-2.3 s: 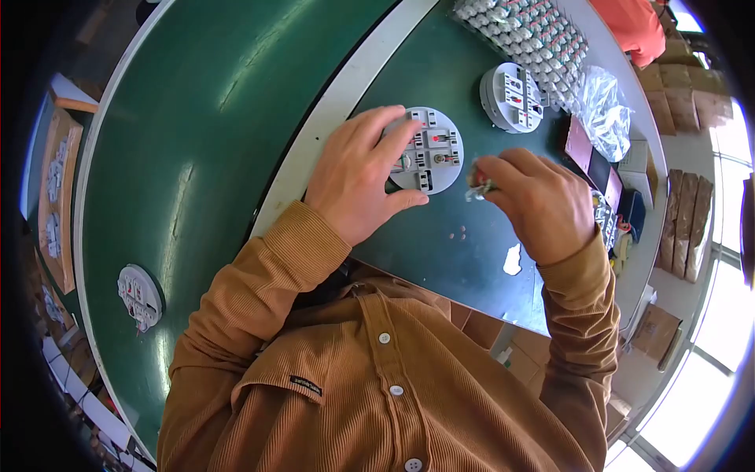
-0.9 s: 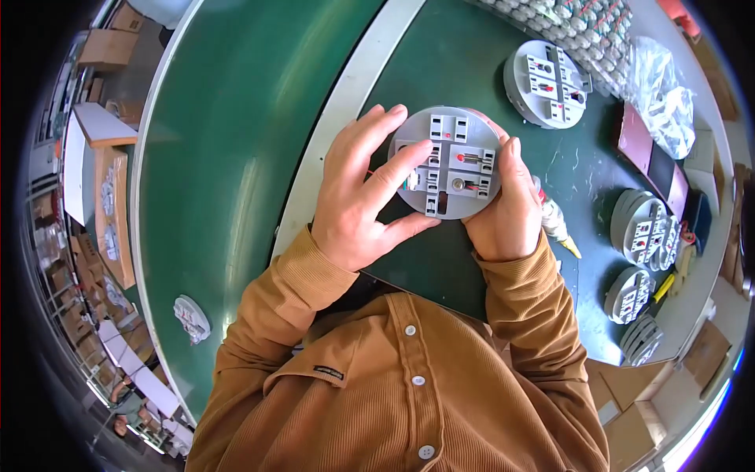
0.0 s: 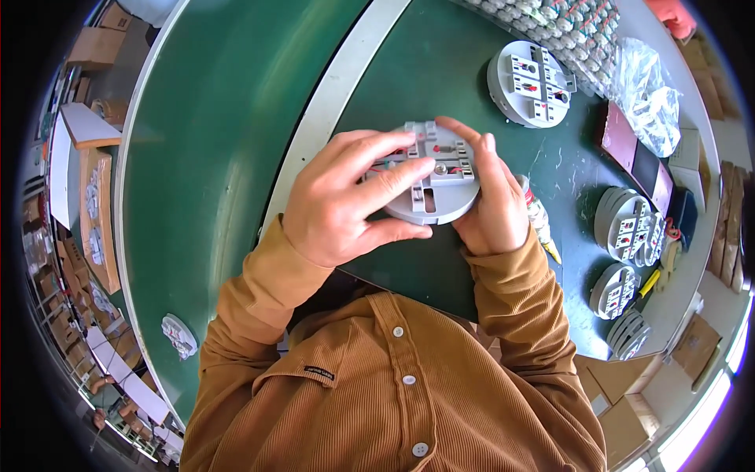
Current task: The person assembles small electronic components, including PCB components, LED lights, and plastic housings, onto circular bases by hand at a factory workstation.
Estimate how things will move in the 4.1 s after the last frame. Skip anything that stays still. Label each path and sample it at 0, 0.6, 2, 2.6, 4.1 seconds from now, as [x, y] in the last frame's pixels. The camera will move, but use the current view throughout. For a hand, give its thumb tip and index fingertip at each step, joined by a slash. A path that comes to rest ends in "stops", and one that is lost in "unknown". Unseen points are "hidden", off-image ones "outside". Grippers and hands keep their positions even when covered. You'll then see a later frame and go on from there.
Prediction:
round grey plastic base: [425, 172] [388, 173] [373, 174] [346, 185] [127, 218]
round grey plastic base: hidden hidden [252, 30] [252, 30] [235, 81]
left hand: [420, 205]/[425, 162] [390, 125]/[368, 168] [384, 121]/[355, 171] [363, 107]/[362, 164] [241, 44]/[243, 34]
right hand: [486, 139]/[443, 124] [457, 168]/[441, 196] [460, 166]/[443, 198] [475, 166]/[450, 191] [455, 192]/[440, 181]

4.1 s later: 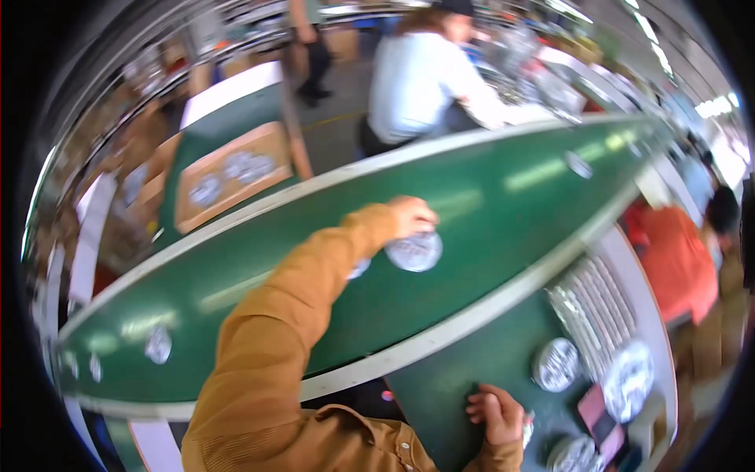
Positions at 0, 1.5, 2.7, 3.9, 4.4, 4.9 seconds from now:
round grey plastic base: [414, 249] [490, 375] stops
glue tube with yellow nozzle: [527, 427] [527, 427] [527, 427] [527, 427] [527, 427] [491, 391]
left hand: [431, 228]/[435, 221] [471, 394]/[502, 361] [463, 400]/[497, 366] [463, 392]/[491, 346] [462, 387]/[487, 352] [460, 383]/[478, 364]
right hand: [488, 400]/[481, 391] [522, 402]/[527, 387] [611, 342]/[620, 343] [476, 390]/[475, 373] [520, 422]/[536, 405] [501, 410]/[506, 378]

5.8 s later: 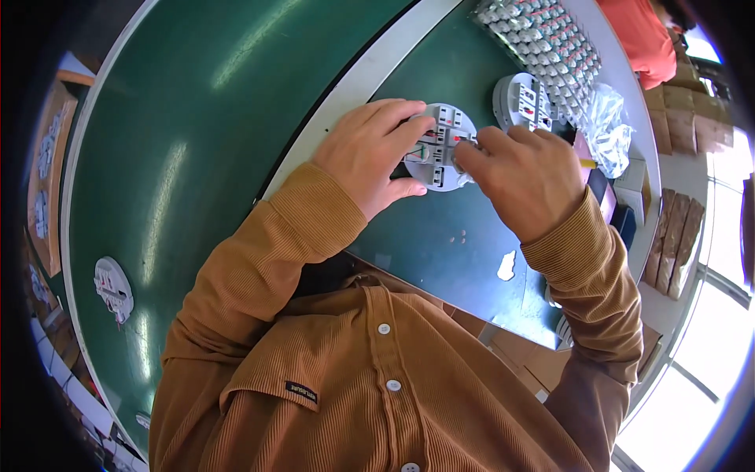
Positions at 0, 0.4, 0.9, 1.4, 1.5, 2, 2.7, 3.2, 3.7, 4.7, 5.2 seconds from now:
round grey plastic base: [439, 146] [439, 146] [439, 146] [439, 146] [439, 146] [455, 153] [429, 163] [407, 151] [405, 158] [410, 157] [415, 150]
glue tube with yellow nozzle: [519, 163] [470, 152] [513, 156] [499, 181] [508, 192] [522, 196] stops
left hand: [404, 182]/[432, 123] [409, 180]/[432, 120] [413, 174]/[430, 115] [413, 180]/[430, 123] [416, 177]/[433, 120] [444, 196]/[456, 151] [454, 191]/[462, 154] [414, 85]/[381, 123] [416, 90]/[380, 128] [414, 92]/[380, 125] [414, 91]/[383, 122]
right hand: [489, 165]/[482, 148] [485, 159]/[479, 149] [484, 160]/[484, 151] [488, 193]/[487, 168] [497, 201]/[504, 170] [521, 135]/[454, 92] [482, 138]/[432, 105] [465, 146]/[427, 132] [463, 159]/[426, 135] [469, 160]/[433, 132] [471, 156]/[435, 127]

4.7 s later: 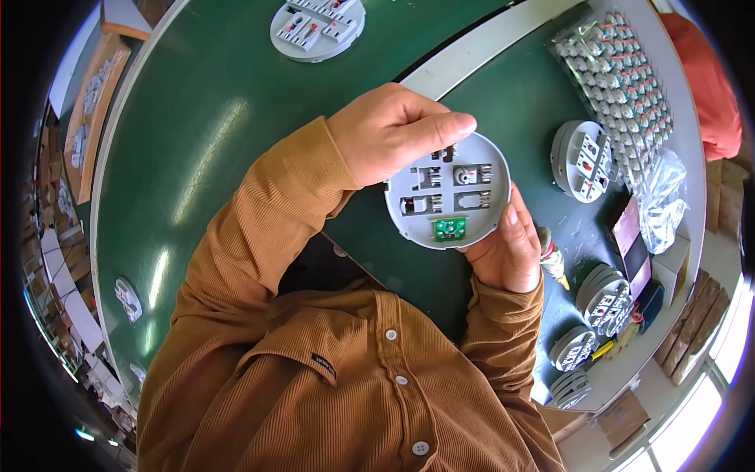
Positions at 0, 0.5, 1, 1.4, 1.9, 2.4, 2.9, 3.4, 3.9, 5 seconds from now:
round grey plastic base: [447, 189] [454, 182] outside [335, 2] stops
round grey plastic base: [316, 26] [316, 26] [316, 26] [249, 78] [440, 140] [480, 186] stops
left hand: [462, 126]/[416, 156] [463, 122]/[421, 151] outside [263, 37]/[276, 16] [380, 112]/[406, 94] [440, 187]/[467, 139] [448, 206]/[486, 136] [442, 222]/[484, 155] [451, 216]/[488, 147] [439, 203]/[477, 126]
right hand: [507, 210]/[478, 166] [511, 207]/[482, 162] [504, 213]/[469, 174] [453, 203]/[429, 172] [634, 206]/[635, 181] [608, 155]/[612, 143] [577, 211]/[584, 191] [483, 218]/[482, 201] [620, 132]/[628, 136] [459, 205]/[455, 198]

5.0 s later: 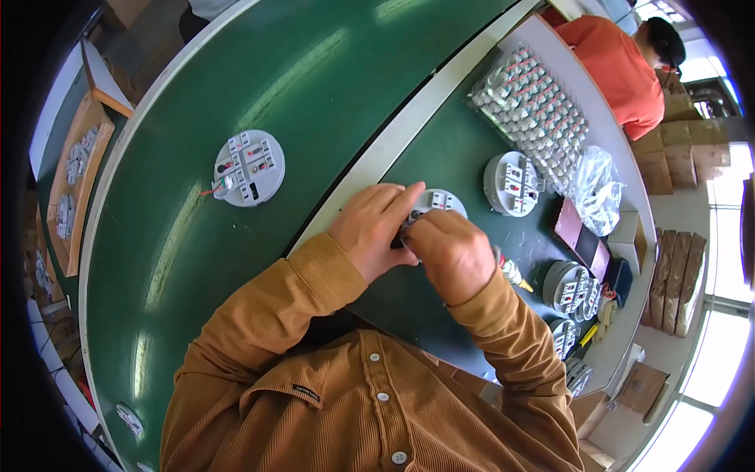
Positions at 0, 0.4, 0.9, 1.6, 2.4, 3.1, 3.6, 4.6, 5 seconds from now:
round grey plastic base: [433, 222] [433, 222] [433, 222] [433, 222] [433, 222] [470, 234] [465, 221] [414, 222] [414, 224]
glue tube with yellow nozzle: [510, 270] [510, 270] [459, 256] [477, 260] [484, 235] [499, 256] [508, 270] stops
left hand: [403, 251]/[419, 184] [403, 255]/[405, 224] [399, 238]/[408, 219] [406, 253]/[423, 205] [422, 247]/[441, 201] [462, 255]/[454, 236] [463, 257]/[461, 235] [399, 181]/[376, 209] [398, 180]/[378, 208]
right hand: [418, 246]/[414, 241] [459, 283]/[477, 249] [471, 268]/[468, 233] [474, 270]/[476, 251] [480, 253]/[483, 232] [502, 217]/[464, 185] [493, 207]/[458, 186] [466, 220]/[443, 194] [465, 221]/[442, 194]

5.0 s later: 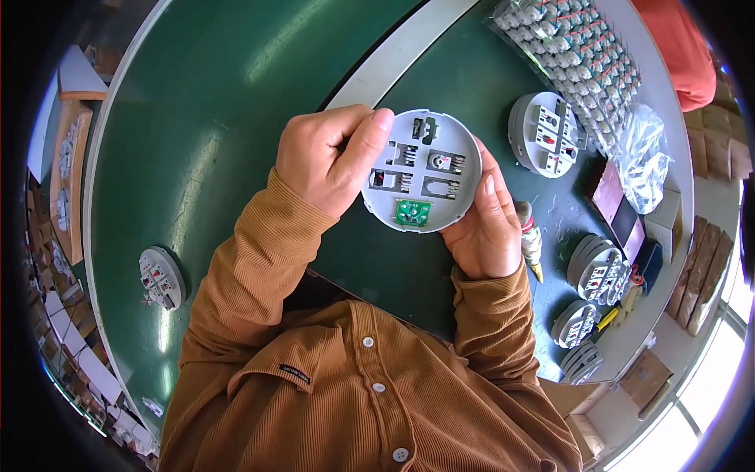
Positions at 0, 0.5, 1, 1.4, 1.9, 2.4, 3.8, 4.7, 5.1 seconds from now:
round grey plastic base: [421, 171] [420, 172] [420, 172] [422, 170] [244, 47] [135, 219] stops
round grey plastic base: outside outside outside outside outside outside [446, 146] [419, 200] [419, 200]
left hand: [388, 121]/[362, 158] [390, 119]/[365, 157] [389, 121]/[364, 158] [388, 120]/[359, 156] [245, 83]/[234, 72] outside [440, 124]/[445, 120] [404, 222]/[423, 152] [397, 236]/[424, 164]

